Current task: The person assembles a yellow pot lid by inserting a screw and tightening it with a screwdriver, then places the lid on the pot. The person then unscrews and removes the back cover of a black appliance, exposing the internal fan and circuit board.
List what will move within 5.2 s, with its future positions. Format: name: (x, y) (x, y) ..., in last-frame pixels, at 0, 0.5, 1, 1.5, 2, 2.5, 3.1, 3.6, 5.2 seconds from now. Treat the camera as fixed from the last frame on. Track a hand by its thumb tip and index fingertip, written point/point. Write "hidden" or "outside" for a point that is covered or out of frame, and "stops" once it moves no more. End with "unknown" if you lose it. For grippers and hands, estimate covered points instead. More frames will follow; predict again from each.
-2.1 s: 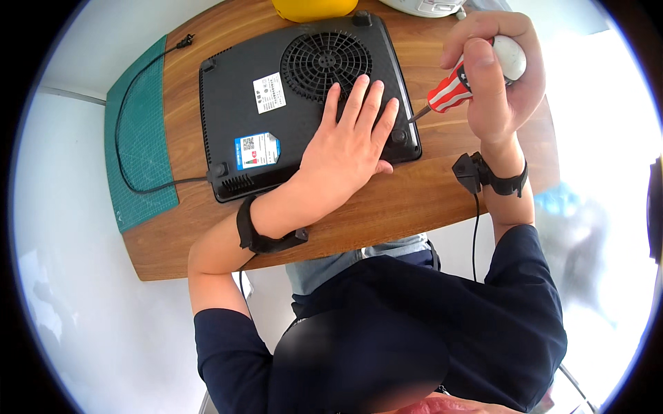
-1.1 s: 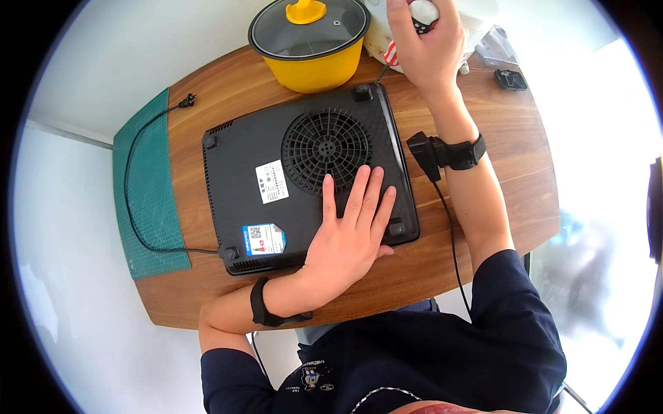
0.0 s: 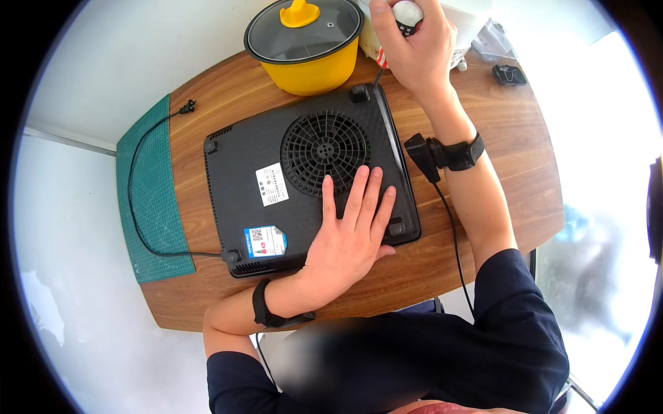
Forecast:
stars-and-stripes screwdriver: (386, 54) (383, 57) (383, 54) (378, 62) (421, 58) (450, 54) (439, 58) (434, 62) (421, 71)
right hand: (378, 2)/(396, 2) (374, 4)/(391, 4) outside/(395, 2) (364, 18)/(376, 13) (416, 16)/(419, 3) (440, 21)/(450, 20) (423, 24)/(449, 17) (426, 38)/(424, 2) (423, 34)/(416, 9)

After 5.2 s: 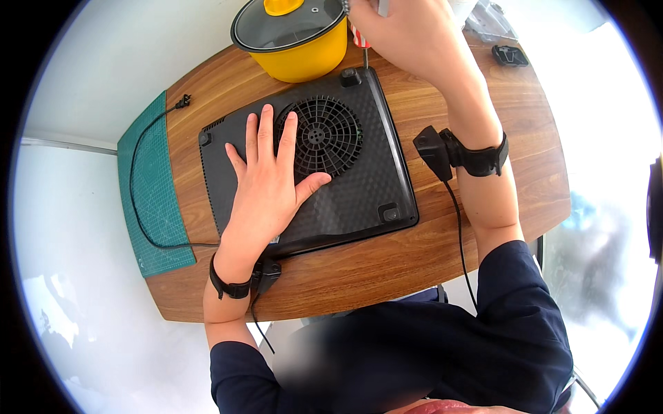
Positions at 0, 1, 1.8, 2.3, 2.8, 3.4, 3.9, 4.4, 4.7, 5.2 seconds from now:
stars-and-stripes screwdriver: (362, 35) (368, 34) (374, 27) (371, 31) (372, 31) (371, 31) (381, 31) (381, 35) (384, 30) (382, 27)

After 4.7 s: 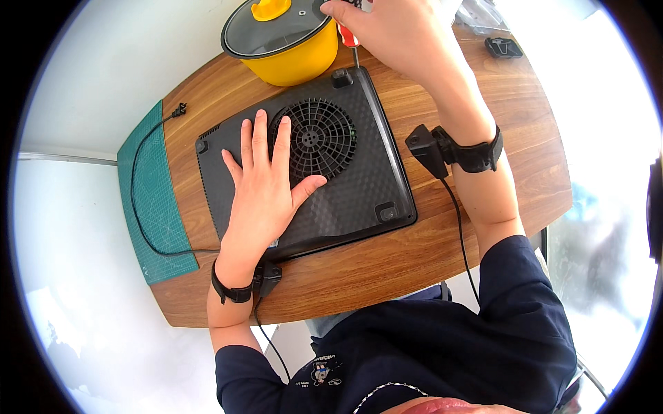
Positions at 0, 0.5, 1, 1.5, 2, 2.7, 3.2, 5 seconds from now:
stars-and-stripes screwdriver: (349, 33) (347, 31) (350, 36) (351, 33) (355, 30) (357, 31) (352, 33) (361, 25)
right hand: outside outside outside (341, 1)/outside outside outside (346, 0)/outside outside

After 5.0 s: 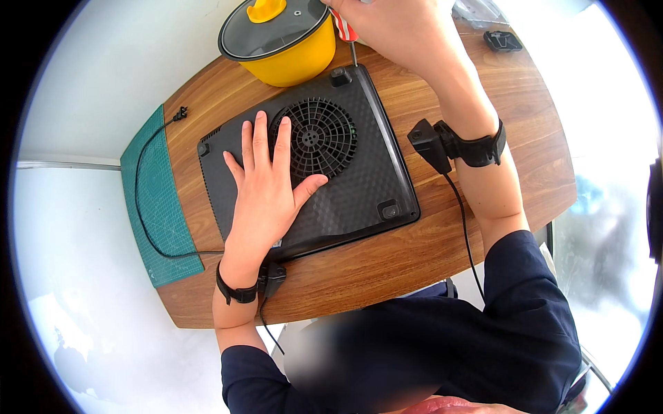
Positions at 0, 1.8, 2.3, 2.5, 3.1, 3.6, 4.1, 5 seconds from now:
stars-and-stripes screwdriver: (345, 26) (129, 278) (117, 306) (121, 309) (133, 316) (166, 366) (171, 367) (163, 354)
right hand: outside (95, 313)/(71, 272) (91, 333)/(70, 301) (98, 336)/(77, 307) (114, 339)/(94, 315) (157, 384)/(140, 371) (170, 369)/(160, 363) (164, 357)/(153, 349)

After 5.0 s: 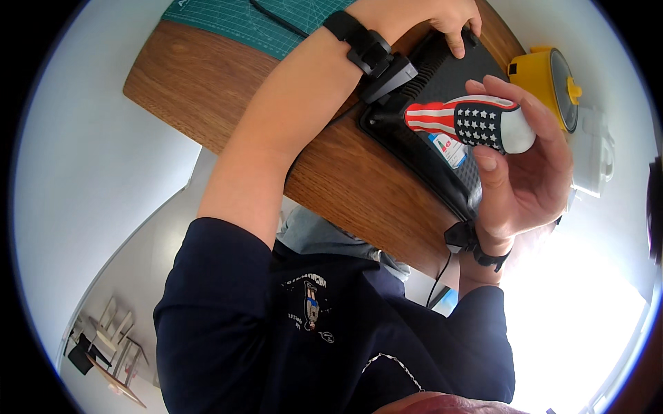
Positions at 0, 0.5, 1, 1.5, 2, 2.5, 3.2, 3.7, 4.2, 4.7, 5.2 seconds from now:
stars-and-stripes screwdriver: (453, 120) (428, 165) (442, 180) (463, 217) (421, 235) (467, 209) (479, 212) (478, 221) (470, 220) (470, 228) (481, 214)
left hand: (457, 52)/(470, 29) (455, 69)/(470, 42) (472, 78)/(485, 49) (479, 103)/(493, 71) (466, 108)/(482, 71) (478, 96)/(492, 65) (484, 96)/(499, 66) (484, 96)/(499, 65) (485, 104)/(500, 72) stops
right hand: (474, 150)/(525, 89) (440, 191)/(495, 138) (458, 189)/(501, 140) (485, 229)/(512, 189) (432, 244)/(476, 205) (455, 229)/(493, 196) (451, 231)/(507, 196) (476, 230)/(528, 197) (471, 227)/(515, 200) (464, 226)/(517, 204) (461, 224)/(525, 185)

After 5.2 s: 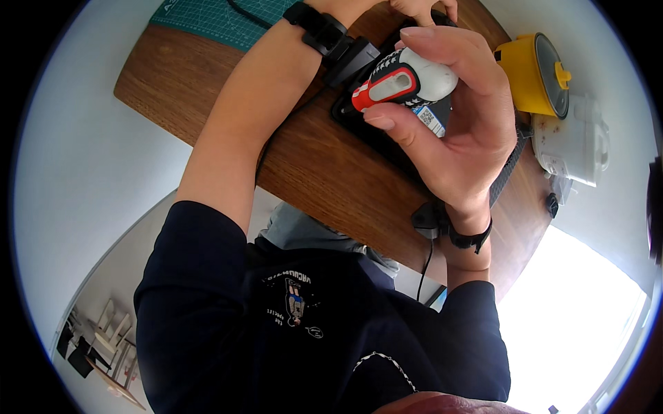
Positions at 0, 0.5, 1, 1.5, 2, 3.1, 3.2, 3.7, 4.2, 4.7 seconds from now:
stars-and-stripes screwdriver: (387, 85) (404, 84) (393, 79) (394, 81) (374, 93) (395, 131) (400, 134) stops
left hand: (432, 41)/(447, 14) (435, 43)/(449, 15) (433, 40)/(449, 14) (430, 41)/(447, 17) (428, 43)/(445, 16) (436, 53)/(451, 24) (437, 54)/(451, 24) stops
right hand: (375, 114)/(424, 28) (390, 113)/(448, 26) (384, 92)/(428, 29) (386, 105)/(435, 25) (366, 124)/(397, 45) (395, 154)/(430, 84) (402, 159)/(439, 90) (403, 150)/(434, 81) stops

